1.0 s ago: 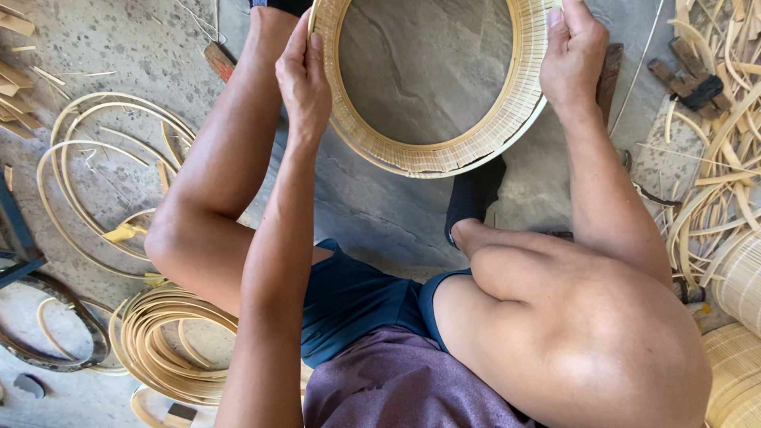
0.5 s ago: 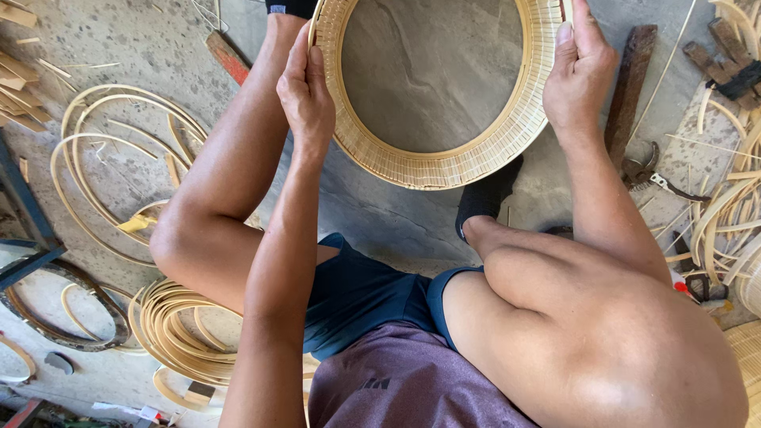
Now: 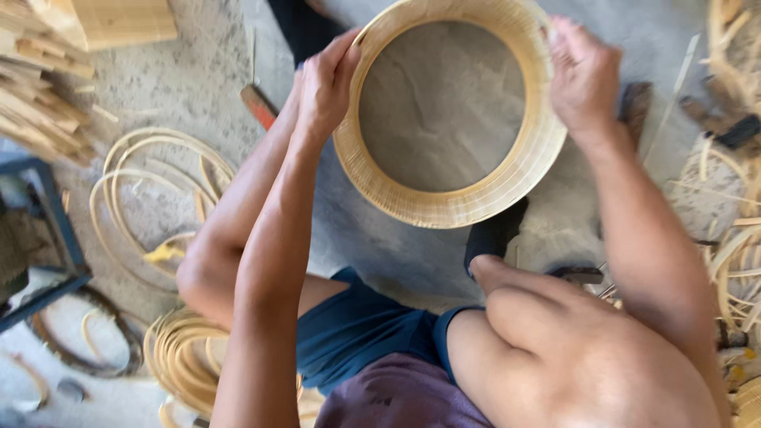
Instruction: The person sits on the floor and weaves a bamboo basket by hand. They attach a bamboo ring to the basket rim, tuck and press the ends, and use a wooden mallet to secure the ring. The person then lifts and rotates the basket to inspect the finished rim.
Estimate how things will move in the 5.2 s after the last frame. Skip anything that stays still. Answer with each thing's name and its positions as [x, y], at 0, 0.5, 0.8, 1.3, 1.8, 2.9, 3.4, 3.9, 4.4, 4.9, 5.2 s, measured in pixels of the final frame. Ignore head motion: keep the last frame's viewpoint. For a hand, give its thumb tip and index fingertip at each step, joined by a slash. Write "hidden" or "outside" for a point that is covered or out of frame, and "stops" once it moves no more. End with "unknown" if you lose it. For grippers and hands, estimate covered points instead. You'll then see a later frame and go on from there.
woven bamboo basket: [447, 109] [443, 119] [431, 119] [441, 128] [422, 198] [452, 213] [419, 190] [403, 193] [386, 178] [403, 187] [409, 191]
left hand: [354, 47]/[356, 30] [352, 51]/[362, 40] [295, 127]/[308, 138] [365, 185]/[380, 168] [370, 230]/[383, 225] [380, 242]/[400, 225] [374, 244]/[390, 219] [408, 259]/[421, 226] [378, 243]/[398, 220] [376, 244]/[400, 220] [371, 241]/[388, 217]
right hand: [552, 35]/[547, 24] [535, 36]/[532, 25] [464, 232]/[444, 199] [484, 78]/[443, 36] [480, 219]/[492, 185] [514, 259]/[519, 221] [480, 245]/[481, 204] [463, 220]/[472, 193] [469, 224]/[472, 195] [463, 224]/[468, 178] [454, 236]/[455, 186]

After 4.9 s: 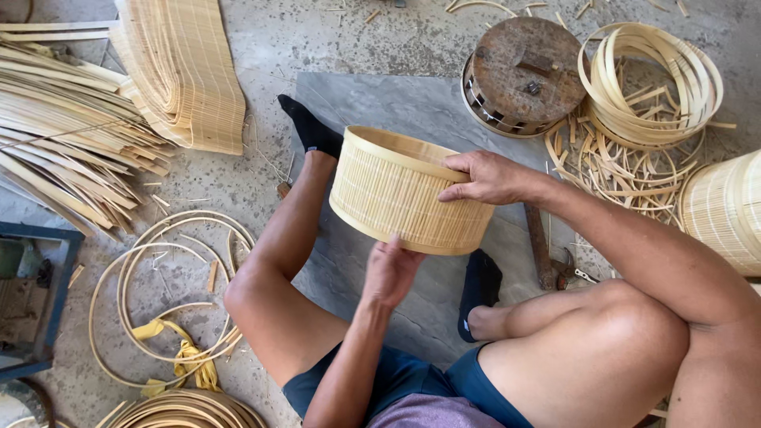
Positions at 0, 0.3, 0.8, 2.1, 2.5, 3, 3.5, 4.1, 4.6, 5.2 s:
woven bamboo basket: [411, 191] [415, 193] [421, 193] [403, 194] [408, 190] [428, 194] [413, 189] [433, 192] [435, 199] [434, 204]
left hand: [393, 234]/[407, 223] [389, 233]/[399, 222] [414, 244]/[421, 232] [377, 234]/[393, 226] [362, 230]/[371, 214] [378, 234]/[387, 218] [403, 242]/[409, 222] [357, 222]/[378, 222] [374, 178]/[369, 182] [377, 178]/[372, 177]
right hand: [447, 204]/[446, 187] [443, 209]/[440, 191] [450, 206]/[457, 193] [448, 185]/[438, 165] [448, 195]/[435, 172] [449, 206]/[462, 190] [448, 203]/[453, 190] [467, 257]/[463, 254] [496, 174]/[501, 169] [497, 185]/[497, 187]

